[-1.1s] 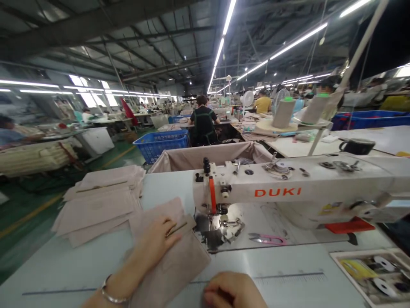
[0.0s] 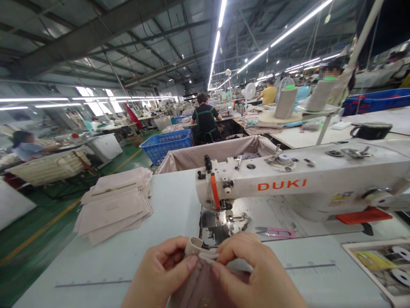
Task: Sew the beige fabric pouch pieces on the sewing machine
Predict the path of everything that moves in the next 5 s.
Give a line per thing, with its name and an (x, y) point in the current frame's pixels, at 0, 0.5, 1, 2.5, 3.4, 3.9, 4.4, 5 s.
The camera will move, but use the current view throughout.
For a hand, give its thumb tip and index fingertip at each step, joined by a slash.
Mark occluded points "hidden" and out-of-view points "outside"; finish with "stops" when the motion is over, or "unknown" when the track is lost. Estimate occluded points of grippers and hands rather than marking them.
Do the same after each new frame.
beige fabric zipper pouch: (200, 282) (185, 289) (190, 228) (192, 228) (192, 226) (193, 218) (193, 217) (191, 211)
left hand: (199, 257)/(199, 252) (202, 268)/(200, 270) (215, 210)/(216, 209) (213, 246)/(221, 225) (214, 242)/(226, 233) unknown
right hand: (223, 267)/(221, 271) (216, 305)/outside (222, 236)/(221, 238) (231, 242)/(223, 242) (224, 249)/(220, 250) (226, 245)/(220, 246) (231, 238)/(221, 236) (229, 232)/(222, 232)

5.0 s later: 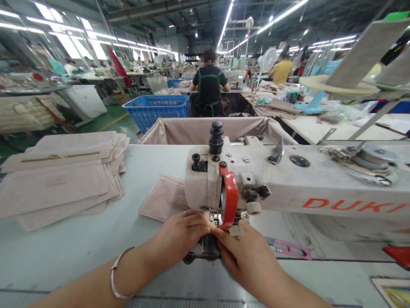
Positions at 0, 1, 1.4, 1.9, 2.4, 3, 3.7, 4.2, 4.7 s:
beige fabric zipper pouch: (174, 205) (189, 277) (190, 277) (188, 273) (187, 281) (188, 282) (193, 272) (188, 261) (190, 259)
left hand: (207, 230)/(215, 234) (208, 239)/(215, 242) (203, 239)/(215, 237) (161, 259)/(175, 237) unknown
right hand: (225, 242)/(214, 240) (225, 246)/(210, 237) (224, 249)/(211, 239) (224, 247)/(211, 239) outside outside outside outside outside

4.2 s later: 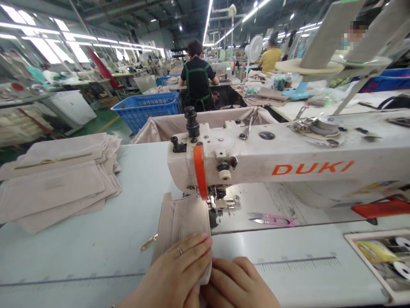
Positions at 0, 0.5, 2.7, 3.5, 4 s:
beige fabric zipper pouch: (184, 238) (185, 236) (183, 211) (183, 188) (181, 187)
left hand: (189, 277)/(219, 252) (193, 285)/(212, 276) (199, 249)/(205, 253) (198, 208)/(206, 211) (197, 199)/(201, 205)
right hand: (212, 286)/(204, 287) (221, 293)/(209, 290) (212, 254)/(207, 257) (214, 235)/(202, 216) (215, 226)/(202, 217)

